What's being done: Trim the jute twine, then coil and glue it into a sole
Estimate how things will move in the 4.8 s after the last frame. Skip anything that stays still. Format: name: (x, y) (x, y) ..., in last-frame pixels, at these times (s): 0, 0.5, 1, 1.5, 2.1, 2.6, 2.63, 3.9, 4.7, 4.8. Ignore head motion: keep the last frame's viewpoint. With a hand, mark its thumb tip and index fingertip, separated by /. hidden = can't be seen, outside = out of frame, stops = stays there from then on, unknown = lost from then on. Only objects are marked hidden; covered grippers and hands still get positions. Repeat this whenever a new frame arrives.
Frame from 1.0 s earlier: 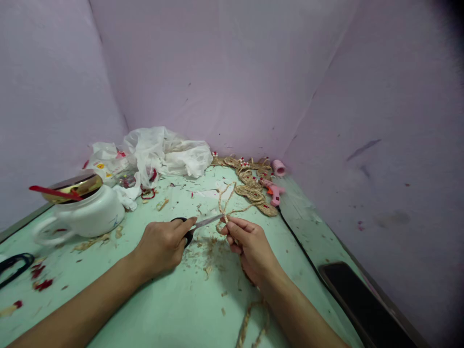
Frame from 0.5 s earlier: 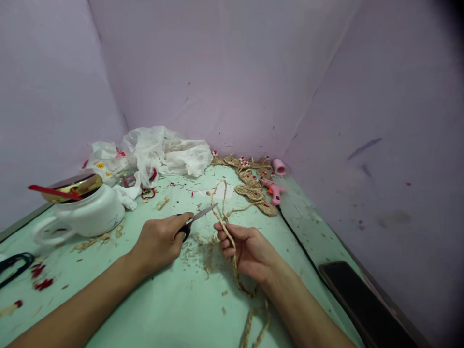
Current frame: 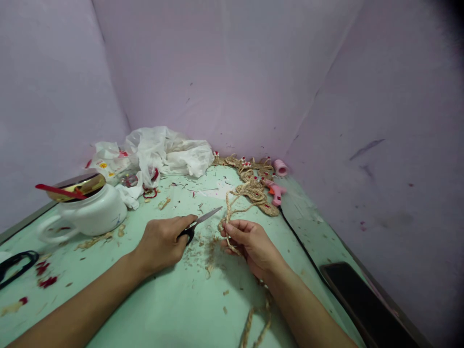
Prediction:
black-handled scissors: (196, 223) (200, 232) (202, 235) (200, 233) (200, 231) (200, 235) (200, 235) (195, 216) (203, 231) (203, 233)
braided jute twine: (228, 232) (227, 228) (227, 231) (225, 233) (222, 232) (220, 238) (219, 238) (206, 255) (218, 244) (218, 244)
left hand: (183, 233)/(197, 219) (187, 241)/(202, 224) (185, 242)/(203, 227) (184, 241)/(202, 230) (184, 243)/(201, 222) (183, 245)/(202, 229) (184, 245)/(202, 230) (206, 228)/(200, 213) (191, 248)/(206, 220) (189, 251)/(206, 223)
right hand: (223, 225)/(225, 229) (224, 235)/(227, 231) (222, 246)/(223, 241) (223, 240)/(223, 234) (218, 240)/(208, 230) (215, 243)/(207, 241) (216, 242)/(208, 241) (198, 259)/(197, 263) (211, 237)/(209, 231) (211, 238)/(208, 236)

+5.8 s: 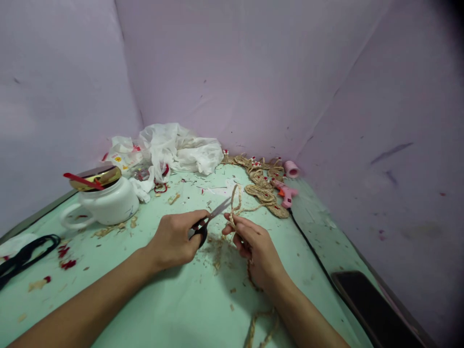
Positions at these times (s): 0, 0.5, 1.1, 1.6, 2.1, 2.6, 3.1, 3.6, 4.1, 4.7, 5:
black-handled scissors: (207, 219) (210, 225) (211, 230) (205, 223) (204, 221) (206, 223) (208, 220) (211, 228) (210, 229) (208, 230) (208, 224)
left hand: (199, 233)/(211, 220) (196, 237)/(213, 216) (196, 239)/(214, 231) (190, 232)/(208, 215) (189, 229)/(206, 214) (190, 233)/(209, 222) (196, 235)/(209, 219) (196, 241)/(214, 221) (196, 242)/(216, 228) (192, 243)/(213, 226) (193, 236)/(212, 223)
right hand: (234, 228)/(224, 216) (234, 222)/(225, 219) (231, 223)/(222, 220) (234, 227)/(235, 222) (234, 226)/(232, 220) (235, 225)/(234, 218) (241, 218)/(240, 217) (239, 225)/(235, 226) (240, 225)/(234, 225) (237, 230)/(232, 232) (238, 228)/(232, 225)

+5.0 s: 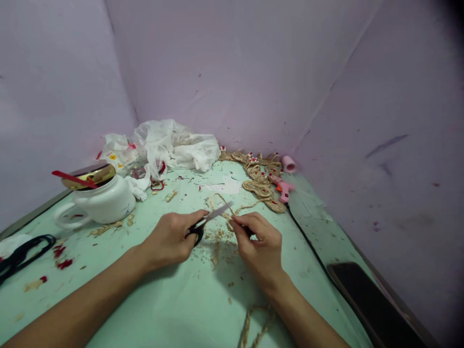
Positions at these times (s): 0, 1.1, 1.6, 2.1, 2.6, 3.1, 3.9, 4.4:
black-handled scissors: (205, 220) (202, 204) (182, 144) (203, 197) (200, 224) (198, 223) (200, 225) (186, 204)
braided jute twine: (231, 221) (218, 238) (219, 227) (231, 222) stops
left hand: (190, 232)/(209, 220) (201, 225)/(209, 195) (172, 163)/(184, 144) (194, 210)/(203, 193) (187, 233)/(201, 214) (182, 230)/(199, 214) (187, 233)/(204, 215) (191, 218)/(190, 205)
right hand: (235, 223)/(229, 220) (217, 230)/(207, 240) (219, 228)/(209, 234) (230, 221)/(223, 216) (227, 221)/(221, 215) (228, 223)/(222, 218) (223, 228)/(220, 226) (226, 218)/(220, 222)

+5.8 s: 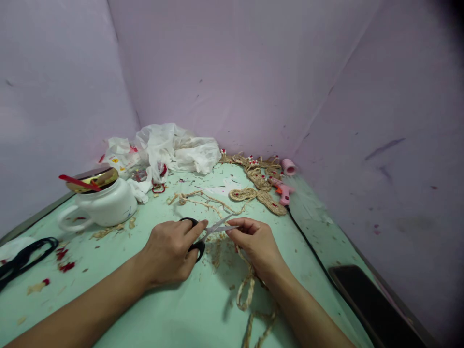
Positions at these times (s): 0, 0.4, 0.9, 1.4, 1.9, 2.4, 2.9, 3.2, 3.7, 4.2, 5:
black-handled scissors: (204, 232) (205, 235) (199, 217) (203, 230) (201, 230) (182, 207) (188, 210) (193, 212) (206, 227) (204, 232) (197, 218)
braided jute twine: (231, 230) (227, 233) (229, 229) (228, 225) (228, 226) (215, 240) (210, 240) (210, 243) (226, 227) (222, 234) (223, 233)
left hand: (194, 246)/(207, 223) (193, 248)/(210, 226) (190, 235)/(202, 215) (191, 244)/(204, 220) (187, 241)/(203, 228) (195, 213)/(190, 203) (202, 217)/(193, 205) (206, 220)/(197, 207) (194, 244)/(206, 225) (190, 245)/(207, 224) (186, 230)/(200, 214)
right hand: (226, 229)/(225, 226) (223, 231)/(224, 230) (227, 229)/(224, 224) (231, 227)/(224, 223) (232, 227)/(225, 224) (222, 245)/(216, 243) (209, 246)/(207, 249) (208, 248)/(211, 254) (224, 228)/(222, 225) (222, 232)/(219, 236) (223, 234)/(222, 240)

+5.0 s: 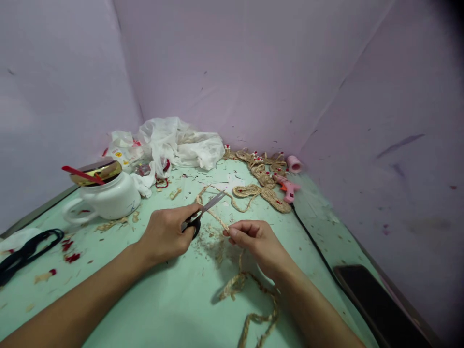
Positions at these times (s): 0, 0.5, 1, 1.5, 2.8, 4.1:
black-handled scissors: (200, 213) (202, 226) (200, 224) (201, 222) (200, 222) (193, 206)
braided jute twine: (227, 229) (237, 221) (238, 218) (238, 217) (238, 217) (213, 239)
left hand: (190, 225)/(203, 210) (186, 235)/(204, 218) (185, 232)/(201, 217) (185, 230)/(201, 214) (184, 233)/(202, 218) (210, 211)/(198, 199)
right hand: (227, 230)/(225, 235) (242, 220)/(239, 222) (243, 218)/(240, 220) (243, 218)/(241, 221) (243, 218)/(241, 220) (219, 248)/(213, 249)

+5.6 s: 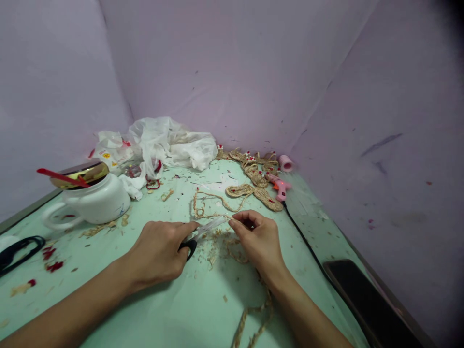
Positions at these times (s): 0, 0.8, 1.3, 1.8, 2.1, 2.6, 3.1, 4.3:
black-handled scissors: (196, 234) (191, 217) (196, 232) (189, 230) (186, 215) (190, 213) (193, 217) (196, 224)
braided jute twine: (228, 219) (230, 217) (228, 220) (230, 219) (228, 221) (227, 223) (221, 229) (228, 216)
left hand: (184, 245)/(200, 231) (180, 232)/(193, 220) (183, 245)/(198, 239) (179, 237)/(188, 232) (182, 230)/(187, 227) (190, 230)/(193, 222) (193, 234)/(200, 223) (187, 238)/(197, 221)
right hand: (232, 220)/(232, 221) (233, 218)/(233, 220) (230, 221)/(229, 222) (233, 220)/(233, 221) (230, 219)/(232, 225) (227, 223)/(230, 227) (222, 233)/(222, 231) (229, 214)/(223, 214)

